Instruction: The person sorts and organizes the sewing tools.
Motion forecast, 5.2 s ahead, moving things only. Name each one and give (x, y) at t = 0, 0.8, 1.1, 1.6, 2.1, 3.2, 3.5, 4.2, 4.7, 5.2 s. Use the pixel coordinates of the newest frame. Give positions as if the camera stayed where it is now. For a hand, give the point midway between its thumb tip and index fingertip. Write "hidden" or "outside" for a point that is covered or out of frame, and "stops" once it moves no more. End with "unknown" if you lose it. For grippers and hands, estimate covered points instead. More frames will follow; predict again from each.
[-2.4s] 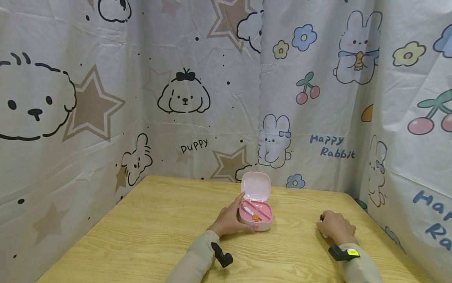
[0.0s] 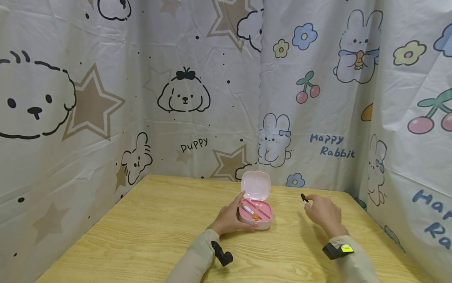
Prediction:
white thread snips with black tip: (307, 201) (291, 202) (287, 203) (279, 204) (271, 204) (256, 205) (255, 207) stops
right hand: (305, 199) (286, 200) (283, 201) (276, 202) (268, 203) (254, 204) stops

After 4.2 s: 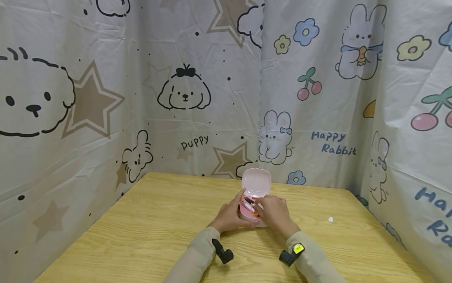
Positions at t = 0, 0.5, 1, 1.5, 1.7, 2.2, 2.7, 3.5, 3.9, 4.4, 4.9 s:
right hand: (254, 204) (253, 204) (254, 205) (254, 205) (254, 205) (254, 205) (254, 205) (259, 198) (265, 195) (274, 191) (290, 188)

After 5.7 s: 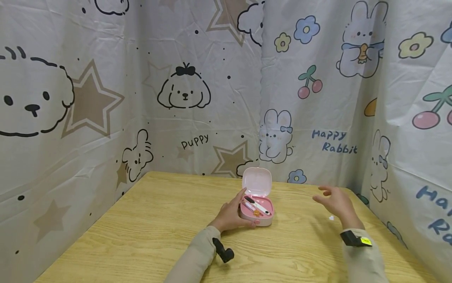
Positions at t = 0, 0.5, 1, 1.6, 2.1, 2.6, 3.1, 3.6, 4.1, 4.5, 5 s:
right hand: (313, 191) (318, 197) (325, 204) (326, 211) (328, 210) (329, 211) (329, 209) (328, 206) (325, 199) (324, 197) (320, 195)

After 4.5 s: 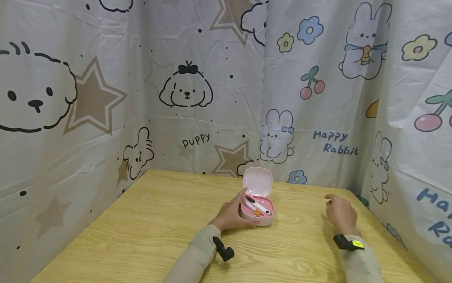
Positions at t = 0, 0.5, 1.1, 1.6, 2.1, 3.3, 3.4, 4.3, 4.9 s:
right hand: (324, 198) (321, 196) (309, 194) (293, 193) (275, 194) (264, 197) (263, 197) stops

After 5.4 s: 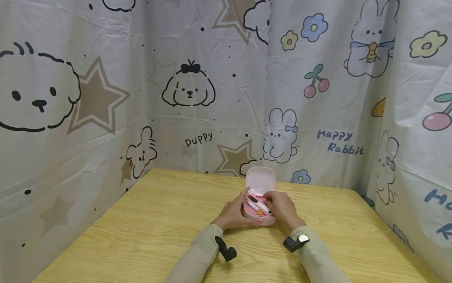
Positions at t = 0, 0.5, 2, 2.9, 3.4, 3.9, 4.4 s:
left hand: (254, 202) (253, 202) (250, 196) (243, 174) stops
right hand: (262, 198) (263, 198) (266, 190) (282, 175) (275, 173) stops

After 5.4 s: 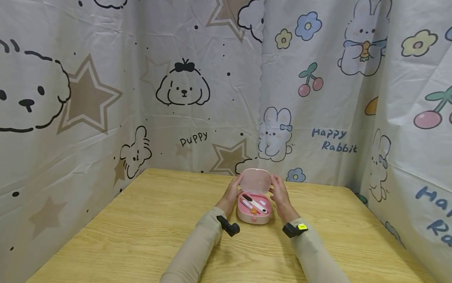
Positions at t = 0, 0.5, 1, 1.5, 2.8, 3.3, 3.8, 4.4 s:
right hand: (270, 174) (269, 173) (268, 174) (266, 176) (266, 177) (266, 179) (266, 181) (266, 183)

